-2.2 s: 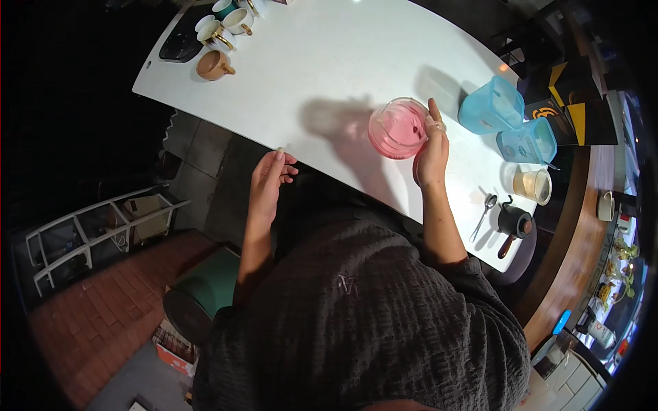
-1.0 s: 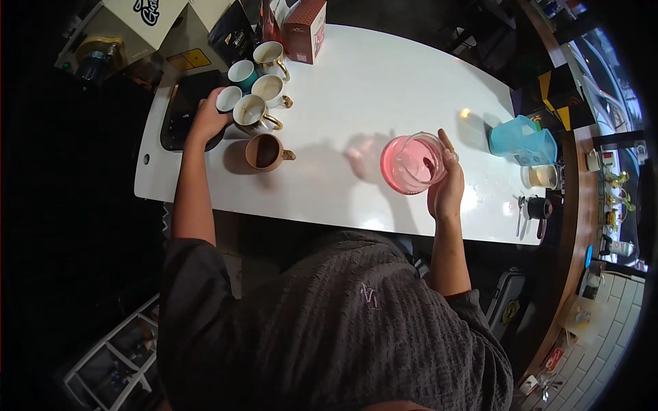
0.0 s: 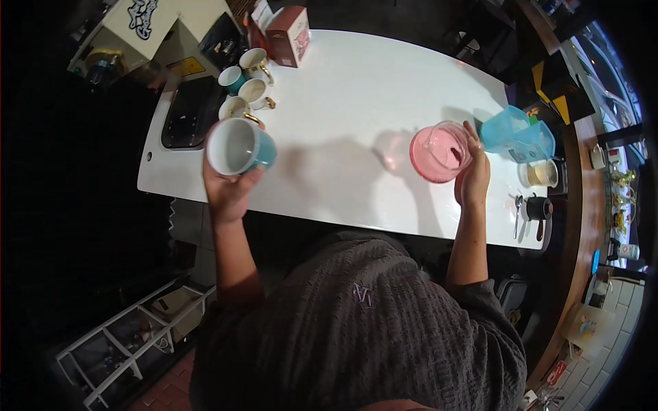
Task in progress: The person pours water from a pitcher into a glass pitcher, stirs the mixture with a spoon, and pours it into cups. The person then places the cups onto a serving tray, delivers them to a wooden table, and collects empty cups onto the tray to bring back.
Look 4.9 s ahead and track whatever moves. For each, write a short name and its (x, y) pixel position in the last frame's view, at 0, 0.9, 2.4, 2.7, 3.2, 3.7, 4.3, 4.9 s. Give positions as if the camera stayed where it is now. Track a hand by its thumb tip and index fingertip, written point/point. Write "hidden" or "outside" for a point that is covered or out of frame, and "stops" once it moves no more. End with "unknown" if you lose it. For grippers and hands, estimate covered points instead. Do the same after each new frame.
clear glass pitcher: (441, 152) (514, 154) (495, 142) (496, 144) (503, 151) (502, 159) (495, 145) (499, 141)
teal cup with white interior: (241, 147) (436, 194) (426, 181) (432, 185) (431, 185) (429, 186) (428, 179) (436, 178)
left hand: (262, 166)/(233, 119) (445, 221)/(432, 168) (440, 208)/(420, 152) (445, 211)/(426, 156) (444, 213)/(426, 159) (440, 214)/(425, 159) (438, 212)/(424, 151) (447, 208)/(435, 150)
right hand: (474, 139)/(460, 125) (536, 137)/(521, 80) (504, 131)/(483, 72) (508, 136)/(487, 66) (512, 133)/(497, 70) (517, 156)/(502, 77) (506, 128)/(490, 76) (511, 128)/(494, 80)

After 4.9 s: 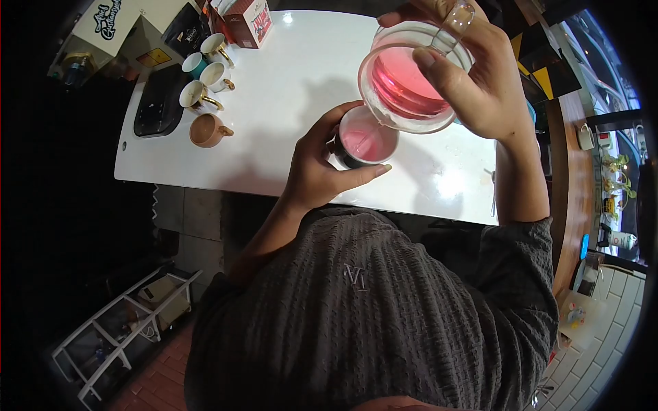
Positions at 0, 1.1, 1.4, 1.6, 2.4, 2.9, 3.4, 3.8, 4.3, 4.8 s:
clear glass pitcher: (414, 77) (404, 67) (396, 70) (387, 73) (354, 71) (364, 69) (402, 70) (458, 132) (477, 185) (480, 184)
teal cup with white interior: (367, 138) (365, 130) (361, 134) (355, 136) (333, 135) (340, 133) (348, 127) (303, 96) (296, 71) (290, 70)
left hand: (383, 171)/(363, 108) (384, 162)/(359, 102) (378, 167)/(354, 103) (369, 170)/(346, 104) (344, 169)/(323, 103) (353, 167)/(330, 102) (362, 157)/(337, 100) (318, 108)/(298, 81) (313, 80)/(290, 60) (305, 80)/(281, 61)
right hand: (426, 58)/(397, 10) (412, 56)/outside (407, 57)/outside (394, 60)/outside (364, 59)/outside (370, 58)/outside (422, 48)/(413, 11) (492, 118)/(488, 101) (505, 181)/(503, 167) (508, 179)/(509, 165)

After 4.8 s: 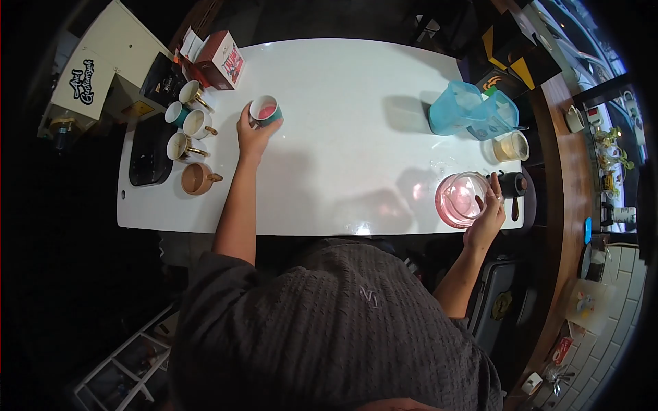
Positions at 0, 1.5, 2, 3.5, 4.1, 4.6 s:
clear glass pitcher: (464, 199) (461, 177) (441, 172) (364, 203) (381, 171) (409, 118)
teal cup with white interior: (177, 114) (177, 114) (177, 114) (168, 118) (122, 149) (251, 193)
right hand: (492, 191)/(492, 174) (484, 157)/(469, 130) (462, 152)/(447, 126) (397, 193)/(407, 165) (419, 148)/(413, 121) (456, 86)/(426, 49)

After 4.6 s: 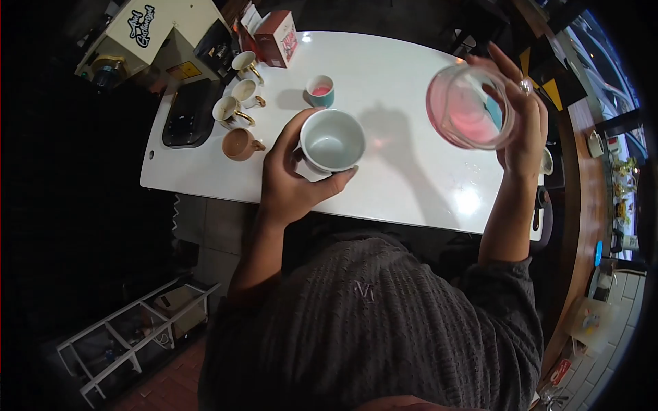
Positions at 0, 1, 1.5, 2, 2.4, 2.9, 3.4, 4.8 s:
clear glass pitcher: (471, 106) (465, 107) (439, 84) (434, 71) (435, 73) (432, 90) (425, 95) (381, 82)
teal cup with white interior: (332, 142) (399, 157) (389, 141) (390, 132) (387, 131) (389, 147) (383, 148) (367, 145)
left hand: (350, 171)/(322, 111) (419, 192)/(399, 128) (407, 168)/(387, 112) (406, 156)/(382, 102) (404, 158)/(379, 103) (404, 181)/(381, 120) (399, 185)/(375, 124) (371, 177)/(348, 117)
right hand: (510, 85)/(487, 56) (482, 103)/(463, 20) (450, 81)/(427, 12) (443, 71)/(419, 3) (445, 68)/outside (442, 85)/outside (436, 92)/outside (395, 77)/outside

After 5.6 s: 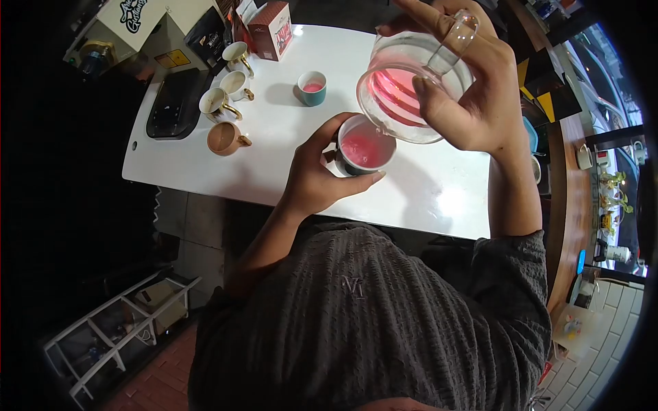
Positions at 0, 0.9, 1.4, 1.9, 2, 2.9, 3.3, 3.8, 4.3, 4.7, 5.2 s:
clear glass pitcher: (413, 87) (427, 89) (424, 95) (415, 100) (410, 100) (389, 67) (353, 60) (326, 59) (319, 58) stops
teal cup with white interior: (366, 145) (379, 142) (378, 145) (373, 148) (370, 149) (319, 129) (247, 145) (214, 159) (220, 161) (226, 166) (229, 171)
left hand: (377, 178)/(358, 118) (392, 173)/(372, 117) (391, 175)/(369, 118) (385, 180)/(361, 121) (381, 178)/(356, 120) (336, 156)/(309, 107) (268, 161)/(241, 126) (237, 172)/(208, 141) (242, 176)/(212, 144) (249, 180)/(217, 149) (252, 185)/(218, 153)
right hand: (428, 86)/outside (435, 88)/outside (440, 98)/(414, 4) (427, 101)/(399, 8) (423, 99)/(396, 10) (412, 38)/(394, 21) (358, 38)/(363, 32) (320, 55)/(330, 24) (313, 58)/(316, 26) (310, 58)/(311, 26) unknown

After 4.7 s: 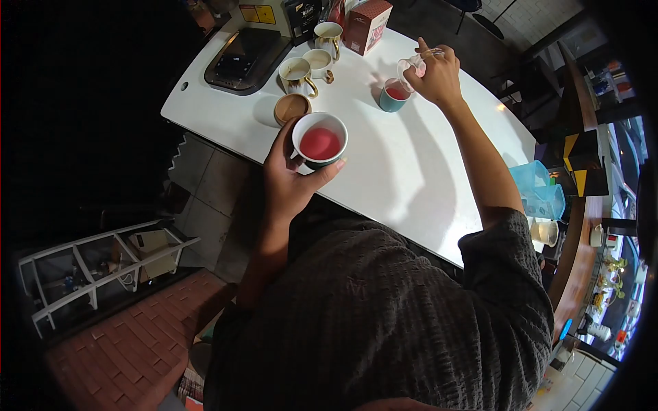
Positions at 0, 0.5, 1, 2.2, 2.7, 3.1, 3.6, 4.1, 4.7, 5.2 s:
clear glass pitcher: (415, 70) (417, 71) (419, 72) (519, 131) (531, 139) (533, 138) (523, 137) (525, 138) (536, 144) (513, 212)
teal cup with white interior: (320, 141) (322, 147) (323, 146) (449, 160) (459, 162) (459, 161) (450, 163) (448, 162) (443, 150) (423, 123)
left hand: (340, 163)/(314, 119) (342, 169)/(314, 124) (342, 169)/(316, 125) (453, 189)/(448, 135) (462, 191)/(458, 139) (463, 189)/(457, 137) (453, 188)/(446, 139) (452, 188)/(444, 138) (447, 173)/(442, 133) (436, 136)/(418, 111)

